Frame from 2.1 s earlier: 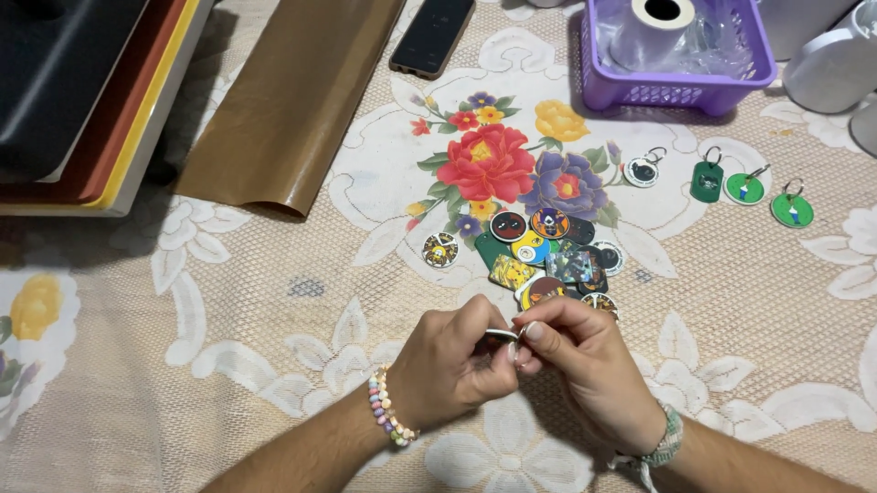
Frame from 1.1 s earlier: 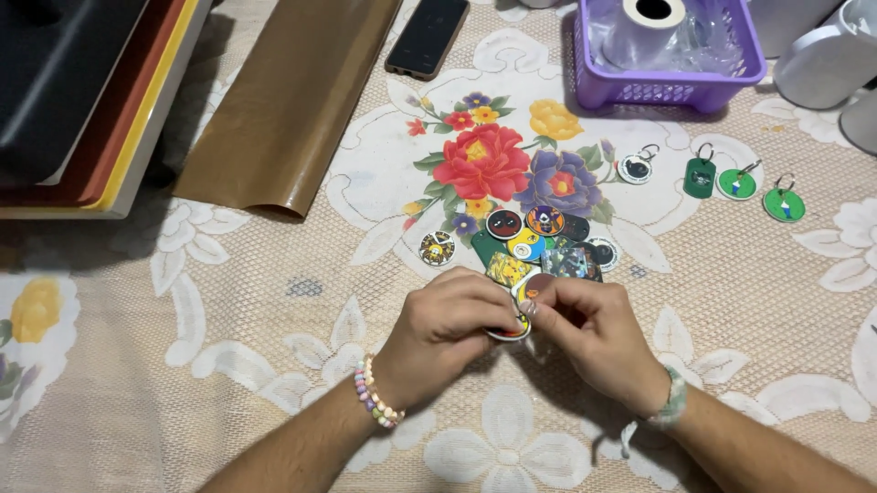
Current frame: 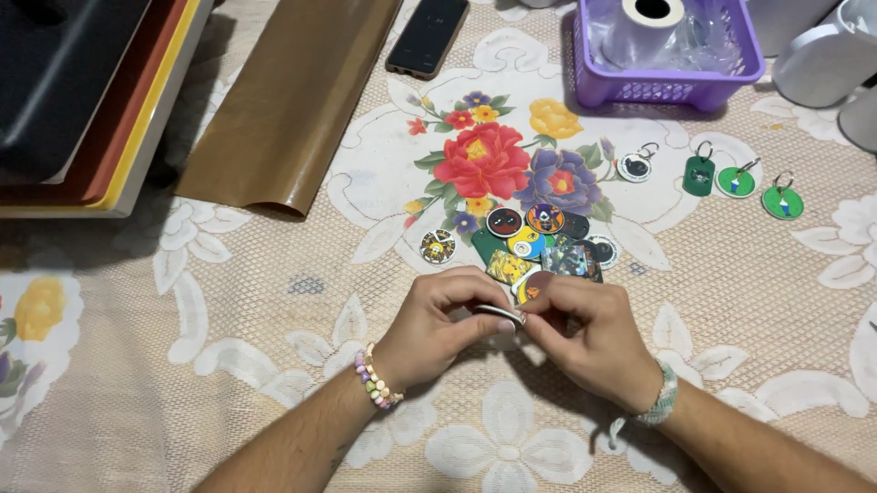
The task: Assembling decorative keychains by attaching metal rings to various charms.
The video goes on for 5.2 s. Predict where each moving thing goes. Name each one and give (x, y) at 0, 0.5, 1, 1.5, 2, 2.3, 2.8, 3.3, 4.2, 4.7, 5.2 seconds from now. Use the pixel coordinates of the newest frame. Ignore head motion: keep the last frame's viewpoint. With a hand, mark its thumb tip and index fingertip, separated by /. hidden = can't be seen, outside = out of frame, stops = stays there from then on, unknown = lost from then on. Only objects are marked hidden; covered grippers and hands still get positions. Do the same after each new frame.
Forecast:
round black charm with red-orange dragon design: (497, 312) (520, 287) (740, 204) (734, 228) stops
round brown charm with colorful print: (537, 285) (537, 285) (537, 285) (537, 285) (537, 285) (537, 285) (537, 285) (537, 285) (537, 285) (537, 285) (547, 301)
metal split ring: (522, 319) (547, 283) hidden hidden hidden hidden hidden (744, 209) stops
metal split ring: hidden hidden hidden hidden hidden hidden hidden (586, 366) (518, 346) (584, 270) (593, 260)
left hand: (511, 322)/(515, 304) (504, 305)/(502, 286) (499, 299)/(501, 288) (497, 296)/(500, 290) (492, 297)/(495, 293) (493, 297)/(497, 292) (494, 299)/(496, 295) (498, 301)/(502, 296) (512, 342)/(517, 336) (523, 303)/(536, 289) (543, 319)/(545, 284)
right hand: (519, 317)/(518, 317) (550, 274)/(547, 285) (748, 172)/(754, 180) (650, 72)/(646, 64) (613, 53)/(591, 54) (604, 66)/(603, 71) (613, 34)/(612, 54) (581, 372)/(574, 372) (524, 349)/(525, 341) (583, 273)/(582, 283) (601, 264)/(593, 262)

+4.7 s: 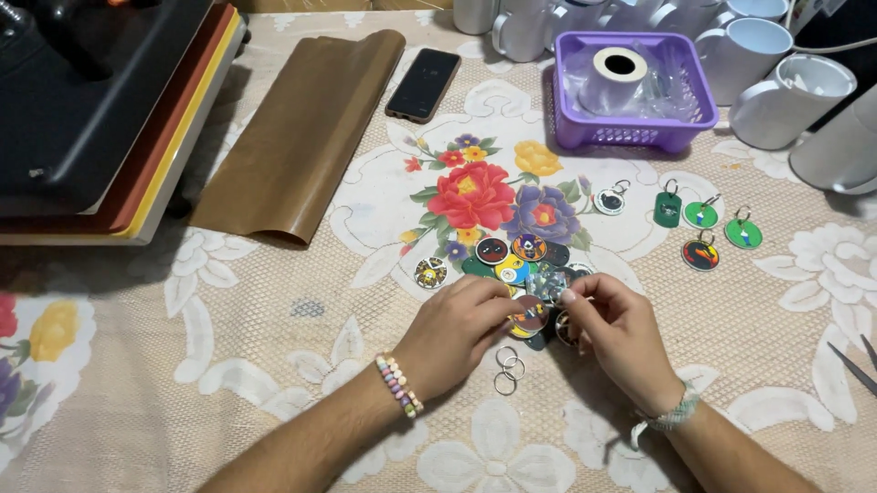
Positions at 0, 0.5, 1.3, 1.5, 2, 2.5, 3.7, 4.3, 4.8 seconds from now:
round brown charm with colorful print: (528, 315) (533, 323) (509, 334) (507, 336) (495, 345) (512, 347) (517, 347) (520, 346) (518, 354)
metal split ring: (565, 293) (577, 286) (556, 318) (550, 328) (535, 344) (542, 346) (540, 347) (542, 346) (541, 355)
left hand: (509, 323)/(521, 310) (530, 340)/(531, 307) (526, 348)/(518, 346) (521, 344)/(533, 331) (532, 354)/(525, 356) (527, 355)/(526, 347) (527, 358)/(532, 336) (529, 359)/(533, 337) (529, 367)/(523, 353)
right hand: (563, 296)/(563, 305) (580, 288)/(574, 286) (560, 323)/(540, 311) (553, 330)/(538, 304) (542, 347)/(532, 320) (553, 344)/(550, 328) (549, 351)/(547, 343) (551, 352)/(548, 344) (550, 356)/(544, 349)

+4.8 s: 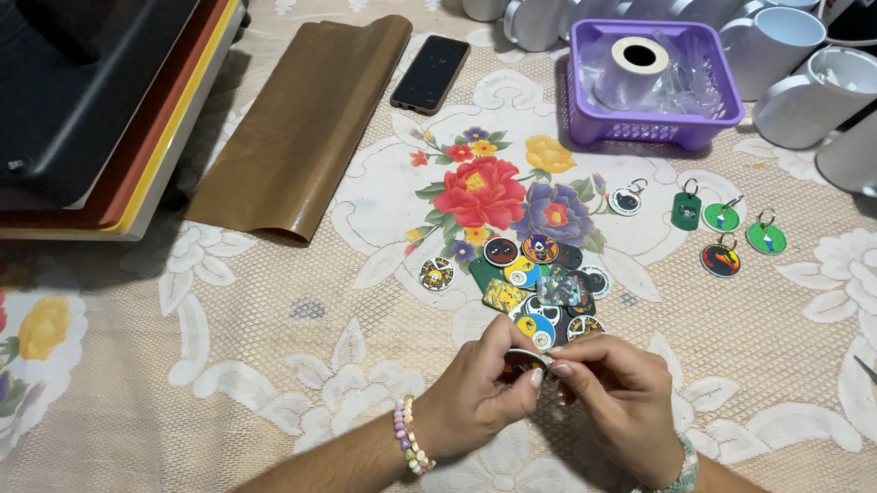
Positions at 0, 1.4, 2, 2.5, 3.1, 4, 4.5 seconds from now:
round brown charm with colorful print: (526, 362) (530, 359) (537, 360) (610, 313) (697, 257) stops
round white and yellow skull charm: (436, 274) (436, 274) (436, 274) (439, 275) (436, 278) (509, 328) (520, 338)
metal split ring: (552, 364) (552, 358) (549, 346) (683, 251) (696, 243) stops
metal split ring: (513, 392) (513, 392) (513, 392) (513, 392) (517, 385) (535, 335) (539, 340)
left hand: (538, 376)/(532, 360) (541, 363)/(543, 354) (537, 363)/(545, 358) (458, 284)/(454, 256) (451, 290)/(433, 265) (516, 335)/(512, 298) (525, 343)/(527, 334)
right hand: (560, 363)/(553, 356) (553, 352)/(551, 363) (551, 344)/(554, 357) (683, 249)/(697, 245) (511, 376)/(510, 354) (545, 334)/(539, 328) (545, 341)/(541, 336)

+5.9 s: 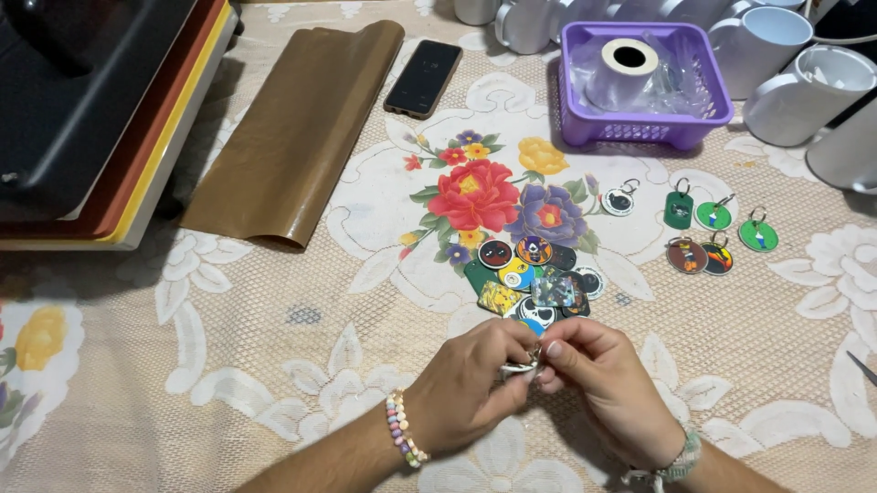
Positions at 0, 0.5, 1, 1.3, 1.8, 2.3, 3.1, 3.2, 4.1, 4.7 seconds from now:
round white and yellow skull charm: (518, 367) (522, 358) (523, 364) (515, 347) (545, 347) (662, 272) (659, 259) stops
round blue and yellow cartoon charm: (533, 327) (533, 327) (533, 327) (533, 327) (533, 327) (533, 327) (533, 327) (533, 327) (515, 341) (512, 345)
metal split ring: (537, 353) (541, 355) (544, 361) (539, 354) (570, 330) (604, 295) (657, 241) stops
metal split ring: (510, 367) (510, 367) (510, 367) (510, 367) (510, 367) (510, 367) (526, 347) (530, 338) (549, 324) (540, 344)
left hand: (531, 381)/(519, 358) (529, 358)/(535, 355) (536, 367)/(538, 358) (531, 358)/(530, 344) (540, 371)/(547, 345) (520, 364)/(518, 354) (523, 352)/(526, 333) (519, 343)/(526, 318) (524, 344)/(523, 301) (526, 344)/(524, 336)
right hand: (546, 347)/(541, 345) (543, 355)/(545, 361) (543, 358)/(542, 364) (541, 355)/(540, 352) (568, 326)/(562, 325) (675, 250)/(675, 257) (530, 360)/(530, 349) (541, 342)/(542, 342) (558, 325)/(544, 314) (544, 346)/(532, 335)

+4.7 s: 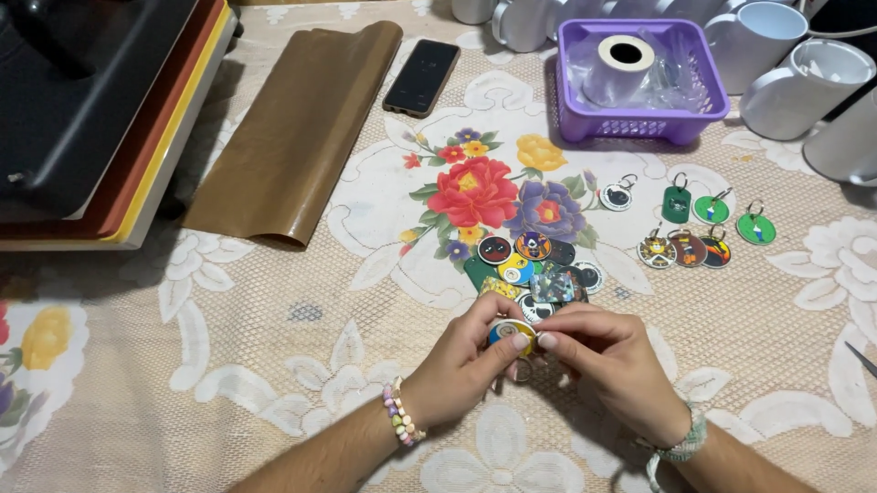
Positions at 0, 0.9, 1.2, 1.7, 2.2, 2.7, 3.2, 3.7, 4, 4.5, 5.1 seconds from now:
round blue and yellow cartoon charm: (511, 338) (495, 351) (510, 345) (517, 350) (509, 359) (510, 360) (514, 349) (517, 339) (541, 351) (533, 357) (524, 335)
metal split ring: (540, 338) (537, 359) (543, 344) (543, 350) (538, 360) (535, 360) (528, 367) (538, 346) (546, 346) (543, 351) (551, 333)
left hand: (526, 338)/(524, 330) (533, 373)/(528, 368) (529, 353)/(524, 342) (528, 356)/(528, 343) (529, 372)/(517, 354) (519, 380)/(513, 360) (522, 387)/(508, 379) (529, 345)/(526, 339) (525, 378)/(540, 360) (536, 366)/(534, 355) (530, 348)/(525, 331)
right hand: (544, 340)/(532, 329) (538, 357)/(533, 350) (548, 343)/(551, 343) (547, 351)/(550, 350) (543, 359)/(545, 359) (541, 358)/(543, 360) (533, 361)/(534, 367) (546, 346)/(549, 344) (545, 343)/(563, 381) (545, 347)/(549, 363) (556, 328)/(557, 337)

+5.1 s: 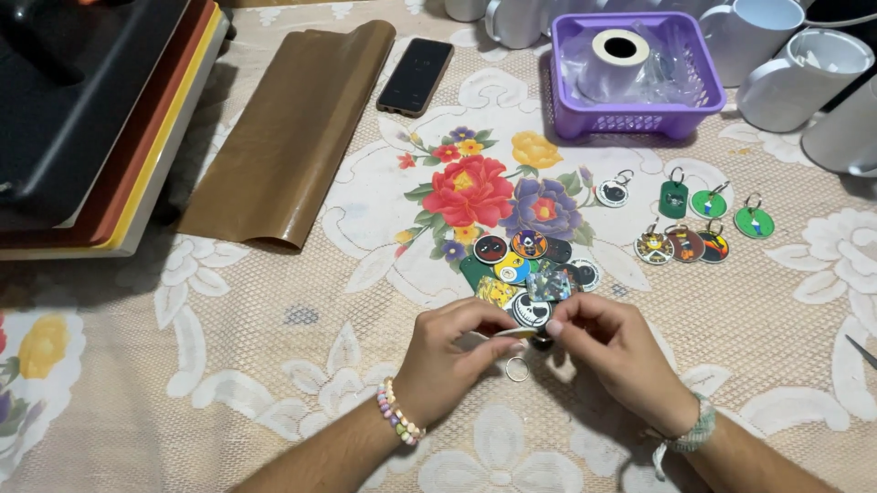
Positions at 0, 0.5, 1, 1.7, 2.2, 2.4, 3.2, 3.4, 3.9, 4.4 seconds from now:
round blue and yellow cartoon charm: (517, 333) (628, 242) (622, 232) stops
round black and white skeleton face charm: (532, 310) (532, 310) (532, 310) (531, 310) (498, 317) (496, 325) (503, 344) (505, 347) (508, 353) (507, 361)
metal split ring: (544, 330) (647, 225) (633, 213) stops
metal split ring: (517, 368) (517, 368) (517, 368) (519, 374) (536, 316) (532, 328) (528, 347) (531, 351) (533, 354) (532, 359)
left hand: (523, 346)/(517, 329) (509, 330)/(515, 309) (490, 310)/(495, 304) (537, 320)/(521, 299) (502, 316)/(492, 308) (502, 322)/(500, 314) (517, 347)/(515, 345) (513, 347)/(518, 344) (513, 360)/(519, 349) (517, 374)/(514, 358)
right hand: (549, 325)/(550, 334) (650, 223)/(650, 232) (512, 402)/(514, 378) (514, 382)/(529, 368) (544, 317)/(539, 309) (539, 327)/(535, 320) (536, 347)/(534, 338) (537, 350)/(534, 342) (539, 353)/(538, 348) (540, 363)/(539, 359)

